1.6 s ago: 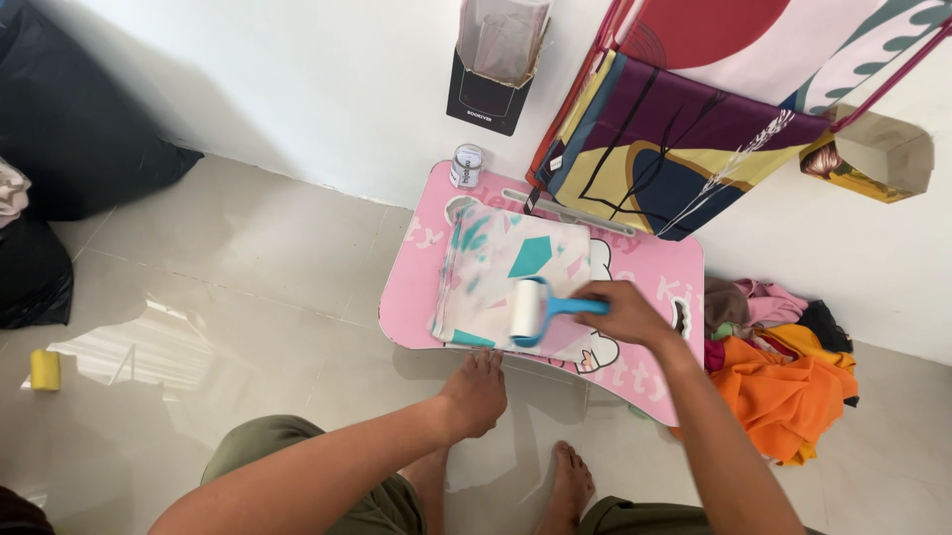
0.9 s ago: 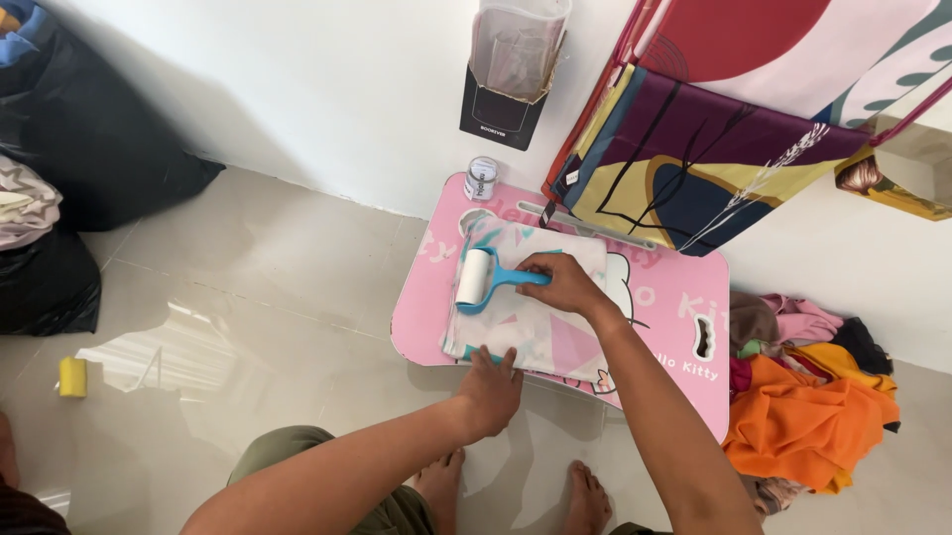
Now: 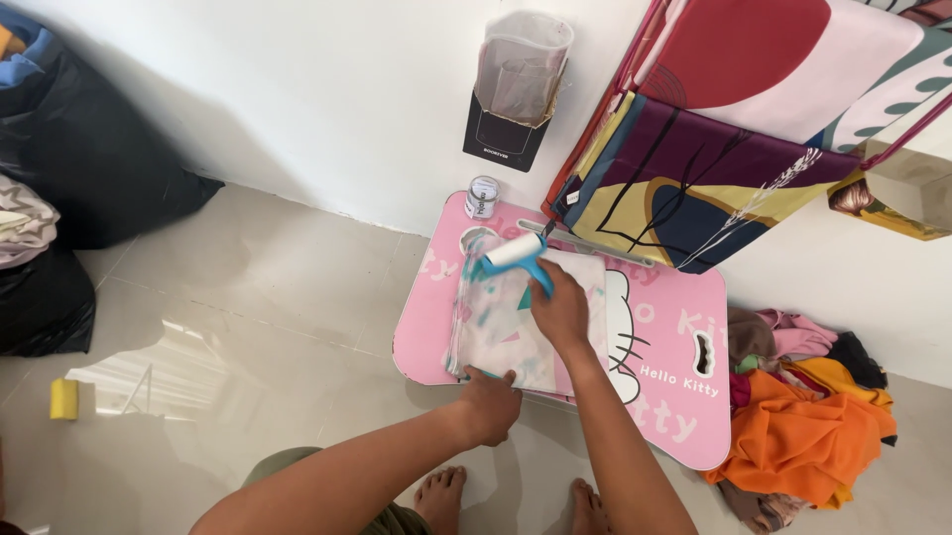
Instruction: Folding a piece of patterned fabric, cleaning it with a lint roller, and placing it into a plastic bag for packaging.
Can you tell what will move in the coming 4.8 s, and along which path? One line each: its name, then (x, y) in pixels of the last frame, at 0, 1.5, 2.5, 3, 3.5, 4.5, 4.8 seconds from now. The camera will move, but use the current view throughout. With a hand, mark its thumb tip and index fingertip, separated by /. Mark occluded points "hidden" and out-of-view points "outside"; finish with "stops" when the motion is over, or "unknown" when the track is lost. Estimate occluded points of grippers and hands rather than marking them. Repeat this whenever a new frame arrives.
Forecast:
blue-handled lint roller: (521, 260) (562, 302) (522, 304) (523, 345) (561, 360) (487, 276) (514, 277)
left hand: (494, 430)/(506, 392) (492, 432)/(508, 390) (466, 435)/(466, 406) (468, 420)/(453, 399) (452, 340)/(443, 306) (480, 411)/(464, 400) (482, 412)/(467, 402)
right hand: (537, 287)/(542, 265) (559, 330)/(569, 314) (515, 334)/(530, 318) (521, 381)/(532, 350) (591, 380)/(584, 357) (519, 292)/(513, 274) (531, 298)/(530, 276)

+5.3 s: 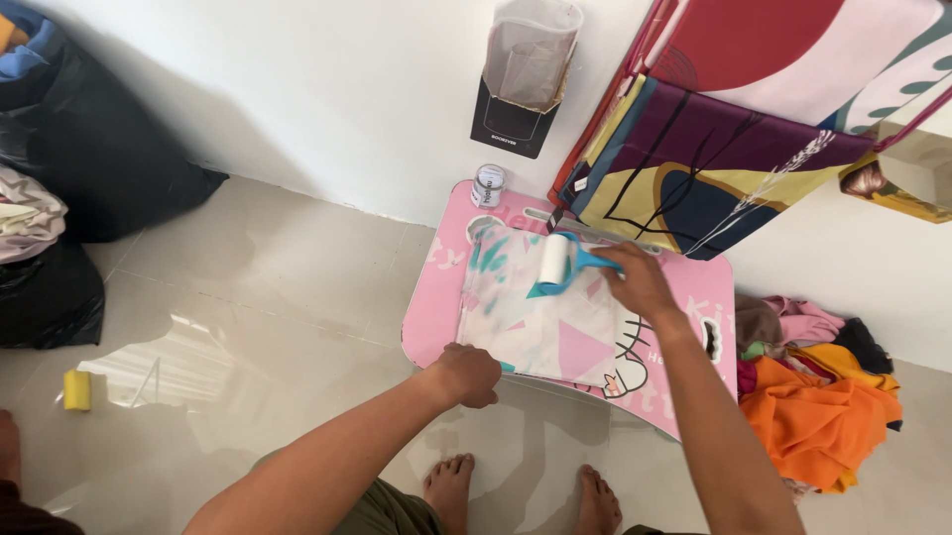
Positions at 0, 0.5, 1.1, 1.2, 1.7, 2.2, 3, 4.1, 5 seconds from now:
blue-handled lint roller: (570, 260) (628, 354) (599, 267) (605, 259) (564, 341) (539, 341) (505, 293) (529, 264) (824, 295)
left hand: (491, 399)/(474, 391) (486, 398)/(474, 388) (487, 393)/(475, 384) (487, 391)/(475, 381) (469, 343)/(456, 334) (467, 358)/(469, 331) (471, 374)/(460, 365) (474, 371)/(460, 364) (466, 371)/(456, 354)
right hand: (603, 273)/(589, 255) (645, 387)/(650, 362) (605, 290)/(614, 278) (614, 282)/(621, 268) (600, 361)/(589, 339) (575, 359)/(565, 339) (543, 304)/(534, 285) (561, 277)/(556, 257) (830, 351)/(846, 332)

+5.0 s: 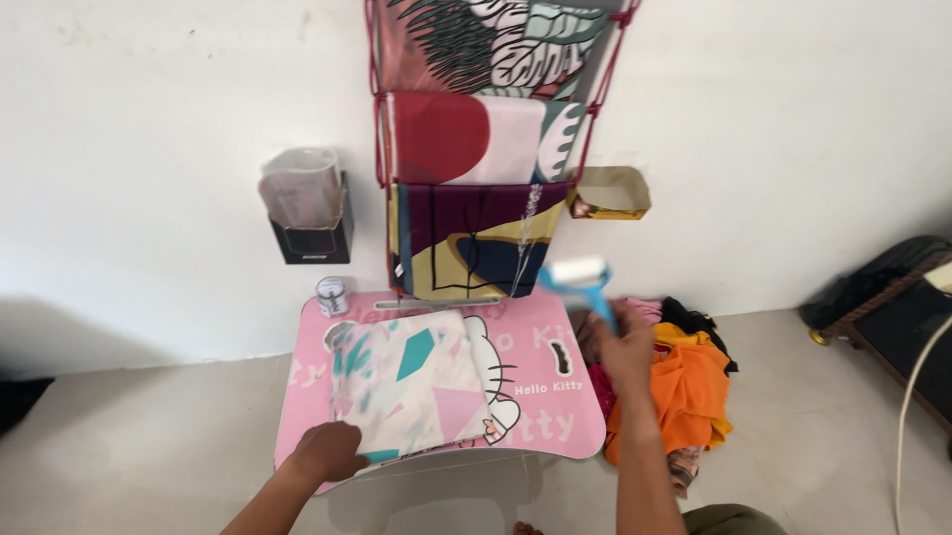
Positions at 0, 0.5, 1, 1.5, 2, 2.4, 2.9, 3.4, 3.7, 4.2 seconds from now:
blue-handled lint roller: (585, 284) (622, 196) (617, 209) stops
white fabric with teal and pink pattern: (409, 385) (409, 385) (409, 385) (407, 391) (418, 404) (424, 388) stops
left hand: (360, 463)/(346, 451) (358, 455)/(343, 441) (376, 490)/(370, 399) (362, 474)/(364, 420) (352, 478)/(364, 454) (363, 389)/(357, 387) (364, 373)/(353, 376) (360, 373)/(348, 374) (394, 379)/(384, 356) (386, 390)/(362, 361)
right hand: (594, 321)/(600, 303) (627, 223)/(635, 217) (621, 261)/(646, 249) (467, 449)/(450, 412) (499, 439)/(478, 435) (480, 358)/(479, 363) (483, 356)/(482, 362) (479, 356)/(488, 356) (452, 378)/(453, 356) (445, 390)/(467, 350)

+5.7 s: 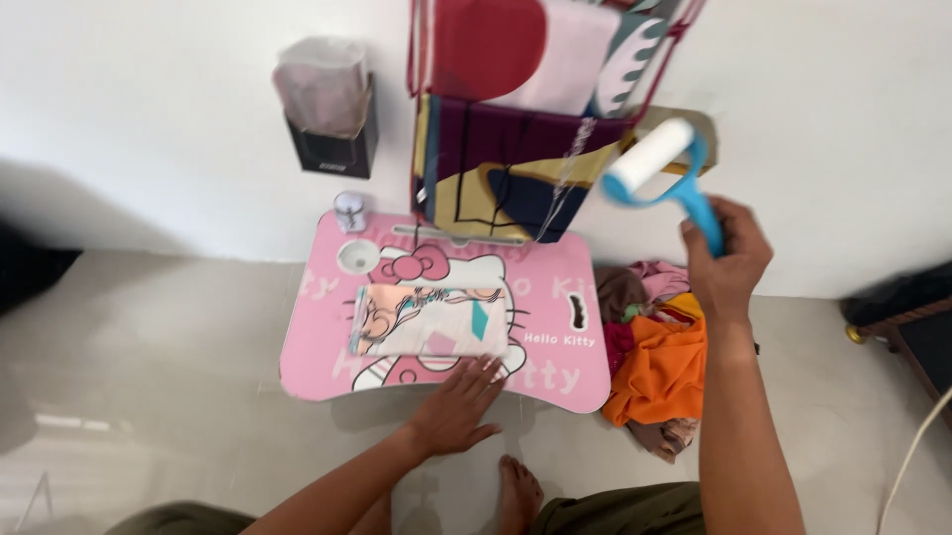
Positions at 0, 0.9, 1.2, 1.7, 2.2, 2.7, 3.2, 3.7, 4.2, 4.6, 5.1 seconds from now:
blue-handled lint roller: (669, 177) (383, 296) (401, 311) (493, 327) (490, 330) (448, 315) (367, 307) (470, 304) (500, 349) (469, 299) (563, 280)
left hand: (502, 425)/(501, 375) (529, 405)/(530, 364) (437, 444)/(434, 413) (384, 387)/(376, 353) (380, 383)/(364, 364) (370, 384)/(358, 374) (335, 345)/(322, 335) (369, 372)/(365, 343) (372, 369)/(361, 360) stops
right hand: (686, 228)/(699, 203) (416, 302)/(404, 287) (435, 315)/(424, 300) (524, 341)/(516, 323) (499, 355)/(505, 334) (472, 335)/(465, 311) (399, 314)/(383, 297) (501, 311)/(492, 294) (522, 378)/(528, 354) (478, 331)/(486, 315) (572, 312)/(580, 300)

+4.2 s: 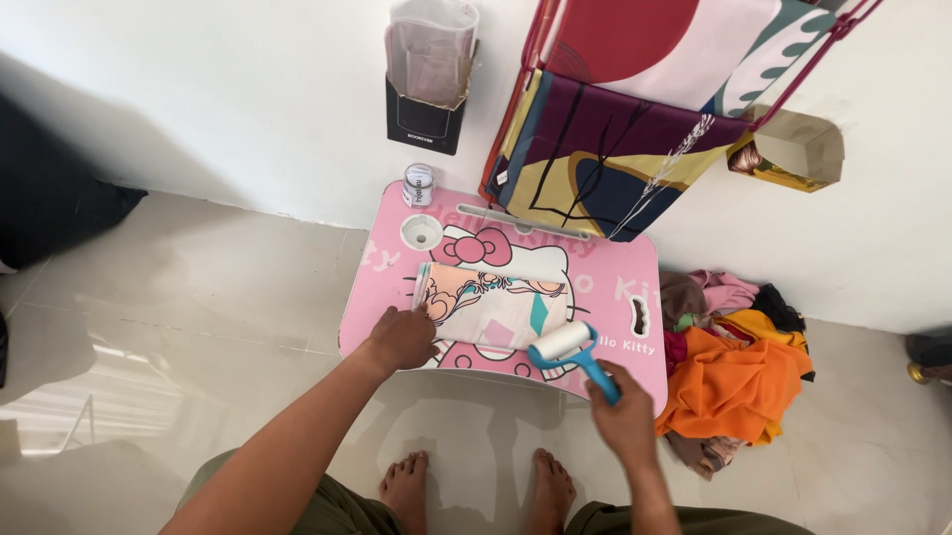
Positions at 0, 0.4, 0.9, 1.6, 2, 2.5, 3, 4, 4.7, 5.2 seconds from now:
blue-handled lint roller: (571, 352) (543, 296) (652, 291) (840, 168) (811, 175) stops
white fabric with teal and pink pattern: (494, 308) (494, 308) (494, 308) (494, 308) (488, 312) (490, 316) (503, 329) (511, 319) (526, 323) (531, 331)
left hand: (430, 350)/(419, 339) (429, 347)/(416, 336) (426, 348)/(417, 332) (426, 341)/(417, 327) (433, 349)/(418, 334) (442, 386)/(427, 367) (447, 340)/(489, 322) (452, 323)/(480, 303) (491, 313)/(481, 309) (498, 313)/(482, 318)
right hand: (591, 385)/(600, 362) (549, 330)/(559, 314) (656, 326)/(664, 314) (817, 207)/(838, 200) (742, 254)/(785, 244) (452, 399)/(467, 329) (462, 386)/(447, 354) (550, 324)/(535, 325) (543, 345)/(544, 343) (548, 348)/(565, 345)

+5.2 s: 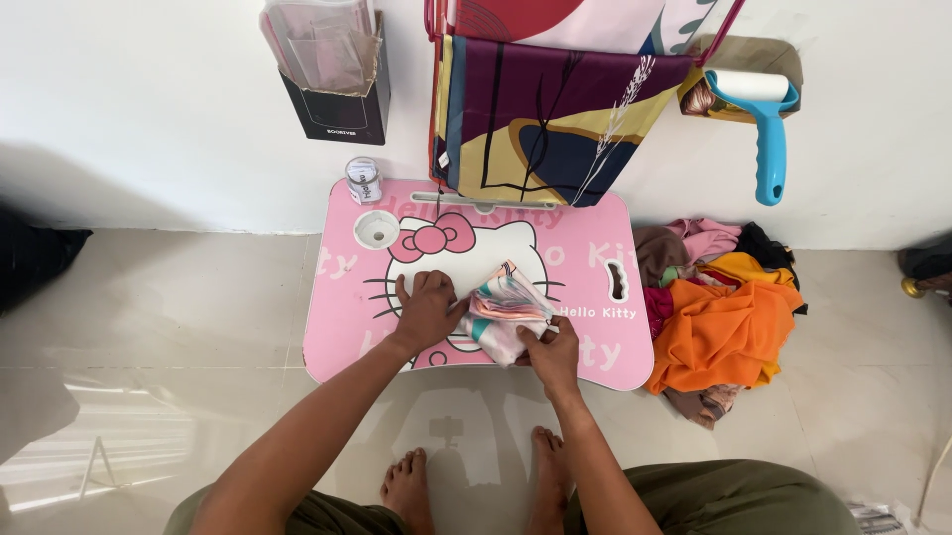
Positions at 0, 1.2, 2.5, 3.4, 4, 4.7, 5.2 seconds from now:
blue-handled lint roller: (760, 106) (760, 106) (760, 106) (760, 106) (760, 106) (806, 67) (564, 319)
white fabric with teal and pink pattern: (506, 312) (504, 310) (494, 292) (502, 286) (502, 287) (520, 288) (523, 290)
left hand: (467, 301)/(452, 309) (479, 286)/(448, 299) (501, 341)/(495, 305) (492, 327)/(492, 298) (501, 329)/(476, 288) (517, 329)/(495, 298) (473, 326)/(472, 315)
right hand: (523, 328)/(541, 321) (534, 307)/(543, 300) (505, 295)/(510, 264) (511, 297)/(518, 265) (663, 286)/(659, 279) (784, 136)/(823, 104) (591, 358)/(585, 327)

